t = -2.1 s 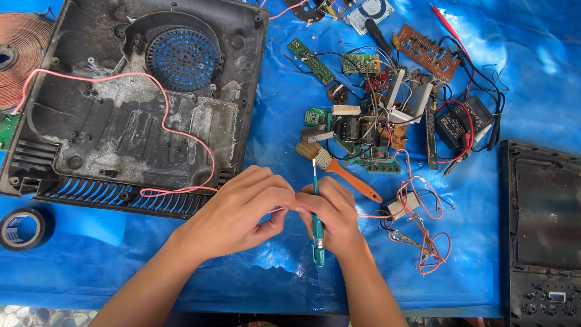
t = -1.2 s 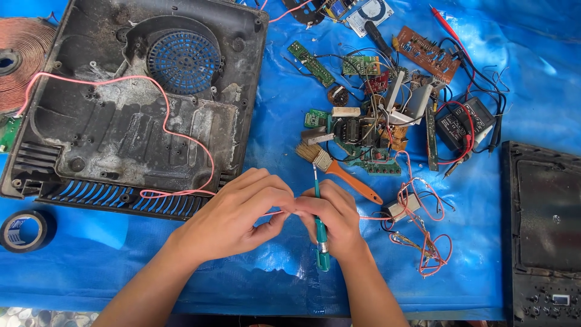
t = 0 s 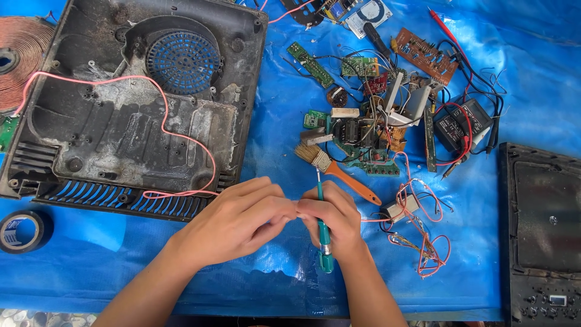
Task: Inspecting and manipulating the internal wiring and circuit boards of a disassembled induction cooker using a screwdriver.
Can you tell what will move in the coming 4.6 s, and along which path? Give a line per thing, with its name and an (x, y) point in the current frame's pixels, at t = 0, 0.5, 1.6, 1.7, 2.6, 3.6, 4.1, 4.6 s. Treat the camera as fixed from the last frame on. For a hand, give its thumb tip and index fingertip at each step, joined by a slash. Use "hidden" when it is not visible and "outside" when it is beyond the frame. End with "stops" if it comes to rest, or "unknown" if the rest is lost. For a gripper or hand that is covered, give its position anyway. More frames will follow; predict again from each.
long pink wire: (211, 155) (210, 155) (206, 153) (207, 153) (207, 162) (200, 184) stops
left hand: (285, 207)/(289, 219) (285, 205)/(296, 211) (288, 209)/(296, 222) (287, 208)/(288, 225) (281, 207)/(298, 219) (285, 220)/(291, 232) stops

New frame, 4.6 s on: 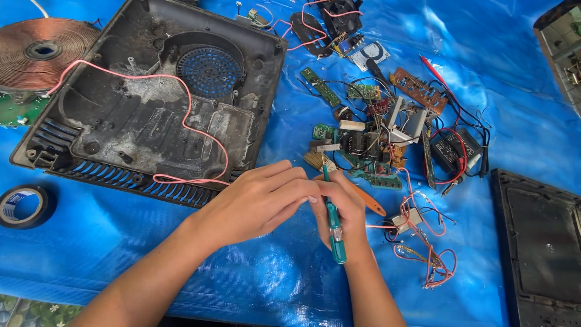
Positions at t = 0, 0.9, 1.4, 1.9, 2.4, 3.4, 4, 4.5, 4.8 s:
left hand: (305, 190)/(311, 199) (312, 197)/(318, 194) (305, 188)/(310, 201) (306, 190)/(320, 198) (306, 193)/(321, 197) (304, 193)/(315, 199) (308, 194)/(315, 201) (307, 194)/(324, 196) (306, 195)/(316, 201)

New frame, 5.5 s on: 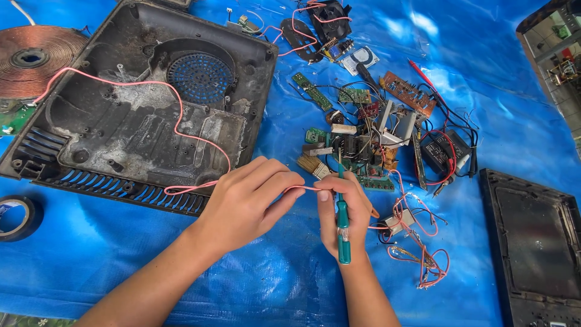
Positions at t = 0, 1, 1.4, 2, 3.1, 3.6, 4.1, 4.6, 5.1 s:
green tester screwdriver: (343, 216) (359, 222) (370, 245) (377, 232) (361, 253) (365, 253) (360, 254) (359, 258) (355, 263)
long pink wire: (224, 153) (216, 153) (220, 157) (235, 160) (227, 162) stops
left hand: (298, 182)/(303, 186) (290, 182)/(295, 193) (297, 206)/(303, 200) (311, 203)/(316, 206) (300, 197)/(308, 201) (302, 197)/(310, 201) (303, 200)/(310, 203) (301, 199)/(308, 201) (303, 204)/(310, 205)
right hand: (326, 186)/(315, 185) (374, 237)/(363, 168) (356, 204)/(346, 201) (379, 210)/(340, 208) (341, 216)/(332, 219) (350, 217)/(333, 221) (340, 220)/(329, 224) (338, 217)/(328, 222) (337, 224)/(327, 228)

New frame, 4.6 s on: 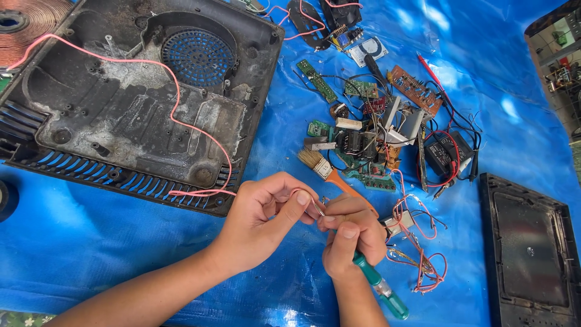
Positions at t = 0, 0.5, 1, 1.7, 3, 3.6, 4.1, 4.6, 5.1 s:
green tester screwdriver: (365, 267) (360, 271) (355, 275) (353, 277) (344, 280) (353, 285) (350, 285) (348, 256) (344, 242)
long pink wire: (226, 153) (226, 155) (223, 154) (224, 154) (224, 152) (218, 154) (218, 153) (212, 152) (212, 149)
left hand: (306, 201)/(313, 202) (308, 206)/(315, 207) (308, 208)/(308, 212) (307, 207)/(307, 214) (306, 207)/(305, 212) (305, 207)/(310, 216) (306, 212)/(310, 220) (311, 207)/(319, 207) (306, 200)/(309, 195)
right hand: (346, 222)/(333, 225) (344, 230)/(331, 231) (341, 237)/(331, 235) (338, 237)/(330, 235) (329, 243)/(323, 237) (343, 250)/(329, 243) (339, 245)/(327, 241) (336, 211)/(334, 200) (313, 202)/(315, 196)

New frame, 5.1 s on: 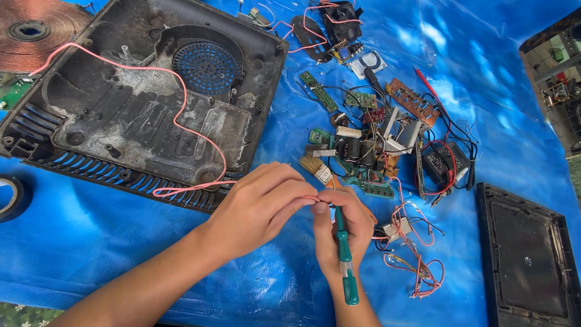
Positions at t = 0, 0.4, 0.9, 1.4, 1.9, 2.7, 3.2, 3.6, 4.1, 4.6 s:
green tester screwdriver: (343, 243) (343, 242) (343, 240) (347, 239) (347, 241) (337, 249) (325, 255) stops
left hand: (308, 201)/(311, 196) (304, 206)/(321, 196) (306, 206)/(314, 198) (302, 206)/(318, 197) (304, 207)/(319, 198) (299, 196)/(305, 191) (296, 198)/(301, 195) (296, 200)/(301, 197) stops
right hand: (315, 205)/(317, 199) (312, 208)/(315, 201) (317, 211)/(313, 198) (316, 214)/(316, 203) (315, 213)/(316, 203) (308, 202)/(313, 193) (302, 208)/(308, 200) stops

